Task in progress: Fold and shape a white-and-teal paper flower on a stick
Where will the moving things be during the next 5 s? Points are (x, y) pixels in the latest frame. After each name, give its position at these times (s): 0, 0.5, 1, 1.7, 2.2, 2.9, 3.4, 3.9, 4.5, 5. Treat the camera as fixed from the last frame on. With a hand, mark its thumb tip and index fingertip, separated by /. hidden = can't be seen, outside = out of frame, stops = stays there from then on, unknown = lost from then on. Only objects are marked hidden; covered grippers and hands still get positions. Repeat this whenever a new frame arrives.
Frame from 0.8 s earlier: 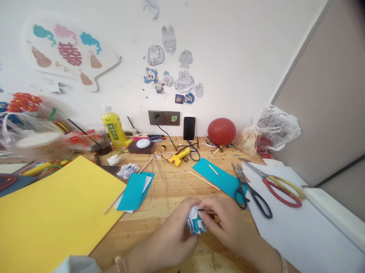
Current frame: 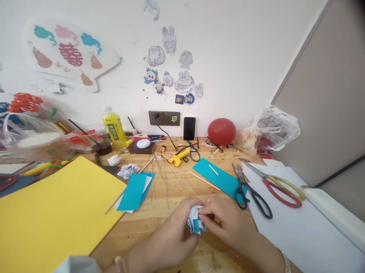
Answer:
white-and-teal paper flower: (196, 220) (195, 218) (196, 218) (189, 206) stops
short wooden stick: (208, 215) hidden hidden (208, 204) (201, 211) (196, 213) stops
left hand: (189, 235)/(207, 208) (190, 233)/(203, 202) (192, 233)/(202, 200) (198, 218)/(188, 192) (204, 215)/(190, 194) (196, 218)/(189, 194) (193, 218)/(188, 195) (192, 217)/(187, 193) (190, 221)/(188, 194) (191, 220)/(188, 192)
right hand: (201, 213)/(201, 221) (202, 207)/(199, 213) (202, 207)/(199, 211) (207, 204)/(204, 208) (202, 210)/(196, 209) (199, 213)/(193, 218) (195, 213)/(195, 220) (197, 215)/(194, 214) (195, 216)/(194, 223) (196, 214)/(193, 221)

